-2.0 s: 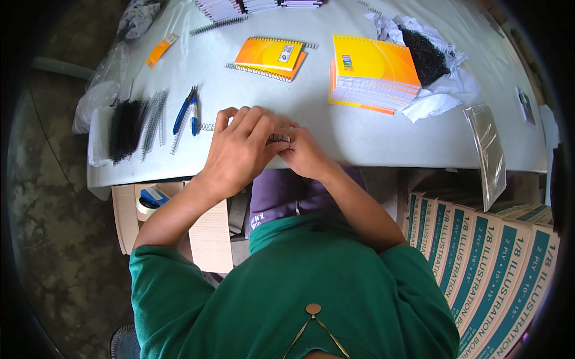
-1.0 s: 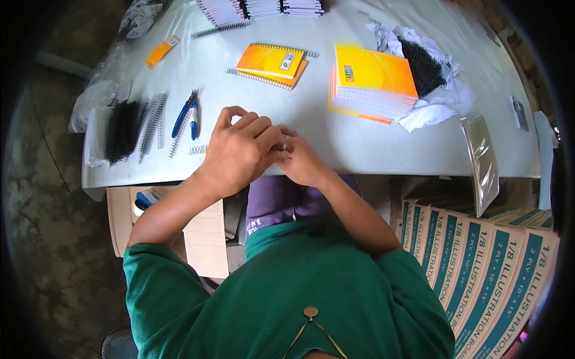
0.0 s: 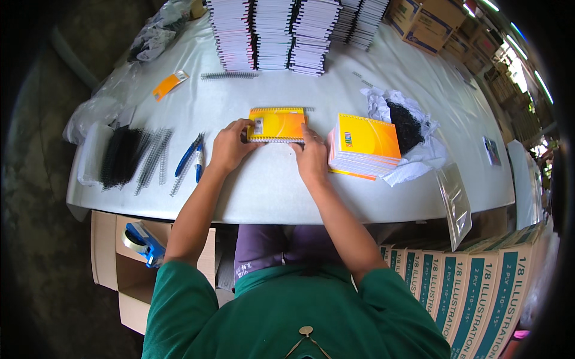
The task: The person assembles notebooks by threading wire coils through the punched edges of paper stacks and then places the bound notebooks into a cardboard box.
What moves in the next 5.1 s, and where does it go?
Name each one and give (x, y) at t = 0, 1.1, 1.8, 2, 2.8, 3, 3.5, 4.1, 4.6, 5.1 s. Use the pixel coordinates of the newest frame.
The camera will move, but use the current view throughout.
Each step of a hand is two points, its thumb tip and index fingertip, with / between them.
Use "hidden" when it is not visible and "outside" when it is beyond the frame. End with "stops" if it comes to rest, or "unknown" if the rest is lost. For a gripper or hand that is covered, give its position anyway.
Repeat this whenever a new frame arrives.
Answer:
yellow-orange notebook: (368, 137) (370, 139) (286, 186) (290, 183) (283, 181) (283, 181) (281, 184) (270, 210) (279, 196) (277, 193)
black wire coil: hidden hidden hidden (160, 148) (220, 189) (220, 192) (215, 175) (215, 197) (212, 189) (213, 177)
left hand: (262, 144)/(251, 122) (274, 136)/(269, 124) (165, 139)/(152, 137) (173, 141)/(164, 143) (238, 166)/(239, 188) (240, 169)/(239, 193) (248, 179)/(245, 171) (262, 220)/(225, 174) (243, 191)/(238, 185) (244, 186)/(241, 172)
right hand: (291, 144)/(304, 124) (363, 161)/(361, 143) (293, 192)/(286, 178) (295, 189)/(285, 176) (293, 186)/(285, 172) (292, 186)/(285, 173) (290, 189)/(282, 177) (280, 211)/(269, 199) (287, 197)/(279, 186) (284, 198)/(276, 184)

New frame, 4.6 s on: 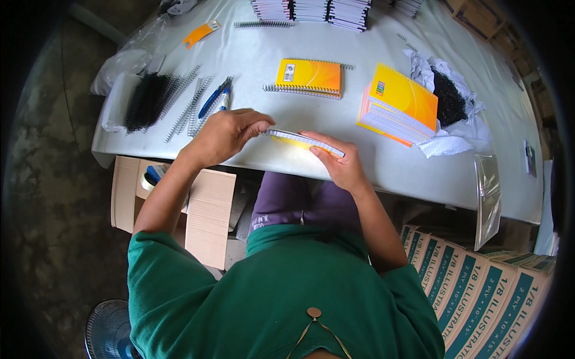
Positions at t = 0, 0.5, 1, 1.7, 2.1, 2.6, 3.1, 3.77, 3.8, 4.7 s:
yellow-orange notebook: (304, 144) (303, 140) (295, 157) (289, 153) (285, 149) (285, 143) (282, 143) (287, 143) (287, 140) (306, 78)
black wire coil: (234, 130) (235, 117) (244, 125) (262, 131) (271, 125) (275, 129) (285, 129) (276, 133) (277, 130) (314, 64)
left hand: (266, 134)/(262, 128) (268, 129)/(266, 114) (286, 180)/(274, 129) (305, 187)/(284, 132) (306, 192)/(298, 146) (304, 170)/(303, 136) (308, 185)/(306, 140) (302, 149)/(312, 131) (303, 138)/(310, 119) (296, 78)/(283, 79)
right hand: (314, 148)/(307, 134) (310, 148)/(303, 132) (302, 162)/(294, 144) (291, 164)/(297, 125) (295, 155)/(309, 113) (295, 149)/(291, 135) (297, 146)/(292, 134) (296, 144)/(293, 135) (297, 140)/(295, 129) (331, 86)/(335, 71)

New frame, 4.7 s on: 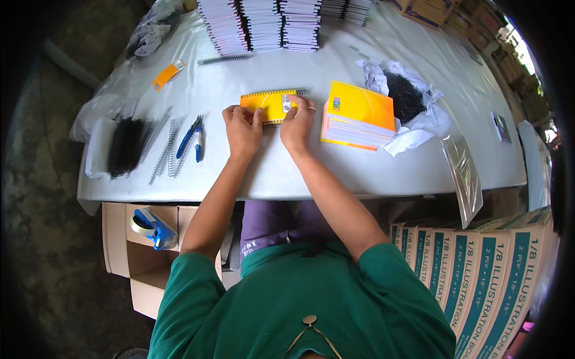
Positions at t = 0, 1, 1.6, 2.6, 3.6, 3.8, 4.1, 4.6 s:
yellow-orange notebook: (361, 105) (277, 154) (276, 158) (278, 156) (269, 176) (271, 174) (267, 166) (271, 168)
yellow-orange notebook: hidden (301, 177) (269, 162) stops
black wire coil: hidden (164, 155) (163, 151) (208, 157) (212, 165) (224, 162) (243, 156) (250, 161)
left hand: (259, 109)/(248, 111) (253, 172)/(256, 162) (173, 134)/(164, 133) (241, 165)/(238, 135) (281, 188)/(242, 141) (279, 193)/(263, 148) (288, 189)/(282, 157) (287, 169)/(287, 156)
right hand: (293, 110)/(294, 95) (332, 162)/(310, 161) (287, 160)/(281, 150) (287, 162)/(277, 149) (276, 178)/(262, 159) (272, 177)/(263, 155) (275, 172)/(275, 139) (275, 168)/(277, 139)

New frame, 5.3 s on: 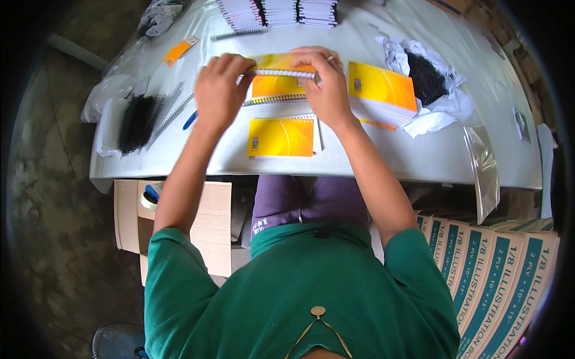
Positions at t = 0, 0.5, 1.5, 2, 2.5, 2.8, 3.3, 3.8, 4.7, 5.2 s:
yellow-orange notebook: (279, 66) (286, 77) stops
yellow-orange notebook: (281, 137) (285, 138) (287, 115) (293, 128) (296, 125) (294, 127) stops
black wire coil: (272, 73) (282, 94) stops
black wire coil: (198, 130) (198, 130) (199, 124) (242, 146) (230, 134) (223, 124) (234, 112) (226, 110) (229, 133) (222, 127)
left hand: (256, 81)/(255, 68) (268, 139)/(254, 114) (212, 102)/(205, 94) (268, 145)/(256, 120) (252, 119)/(247, 123) (250, 122)/(251, 111) (242, 134)/(245, 121) (226, 112)/(238, 102) (239, 109)/(245, 130) (253, 127)/(256, 118)
right hand: (304, 82)/(296, 71) (330, 153)/(338, 127) (301, 122)/(297, 110) (299, 131)/(291, 115) (303, 131)/(294, 117) (302, 133)/(294, 120) (300, 132)/(292, 119) (302, 132)/(294, 119) (303, 132)/(295, 120) (301, 135)/(293, 124)

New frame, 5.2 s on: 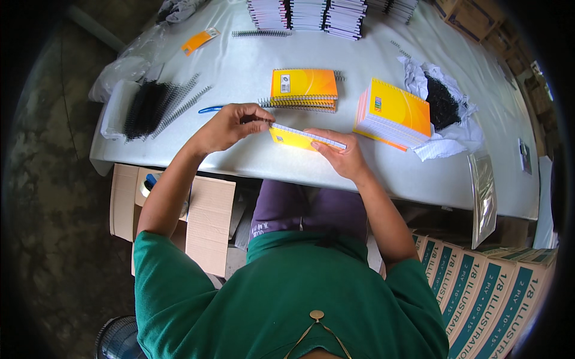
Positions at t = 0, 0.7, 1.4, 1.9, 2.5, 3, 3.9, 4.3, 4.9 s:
yellow-orange notebook: (306, 138) (290, 161) (286, 160) (281, 156) (283, 157) (280, 127) (308, 80) stops
yellow-orange notebook: (400, 107) (400, 107) (400, 107) (400, 107) (400, 107) (400, 107) (398, 107) (351, 134) (332, 122)
stack of unbound yellow notebooks: (394, 116) (394, 116) (394, 116) (394, 116) (394, 116) (394, 116) (394, 116) (351, 139) (333, 129)
black wire coil: (235, 126) (231, 130) (254, 139) (257, 145) (258, 145) (274, 105) (315, 68) stops
left hand: (268, 130)/(272, 121) (280, 160)/(235, 116) (296, 203)/(288, 153) (298, 170)/(305, 149) (300, 163)/(303, 150) (286, 114)/(265, 91) (385, 103)/(354, 86) (333, 147)/(310, 124) (330, 151)/(342, 124)
right hand: (314, 144)/(308, 131) (303, 168)/(291, 151) (291, 165)/(284, 142) (289, 159)/(298, 129) (287, 159)/(295, 129) (306, 131)/(313, 110) (419, 120)/(413, 115) (385, 152)/(382, 133) (339, 175)/(372, 132)

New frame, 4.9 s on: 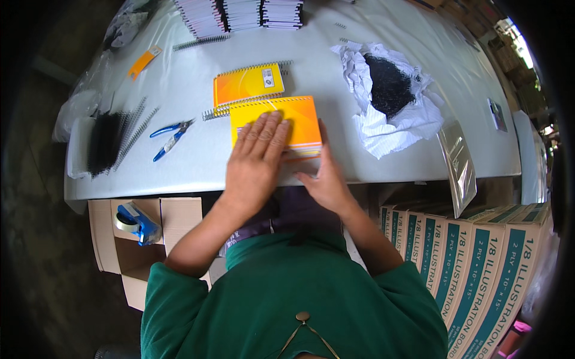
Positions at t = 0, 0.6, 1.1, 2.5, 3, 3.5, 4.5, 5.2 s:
yellow-orange notebook: (274, 122) (272, 166) (261, 114) (250, 114) (246, 133) (240, 129) (232, 117) (229, 115)
stack of unbound yellow notebooks: (276, 130) (239, 129) stops
black wire coil: hidden (129, 128) (131, 117) (151, 119) (178, 114) (178, 111) (216, 101) (209, 105)
left hand: (279, 152)/(284, 122) (179, 141)/(169, 125) (145, 106)/(140, 103) (189, 101)/(190, 109) (241, 173)/(219, 131) (258, 187)/(217, 131) (281, 167)/(260, 112) (264, 120)/(262, 106)
right hand: (295, 172)/(322, 122) (289, 174)/(281, 160) (276, 118)/(269, 101) (266, 117)/(254, 102) (264, 133)/(242, 115) (250, 138)/(230, 118) (245, 118)/(236, 98) (246, 119)/(247, 90)

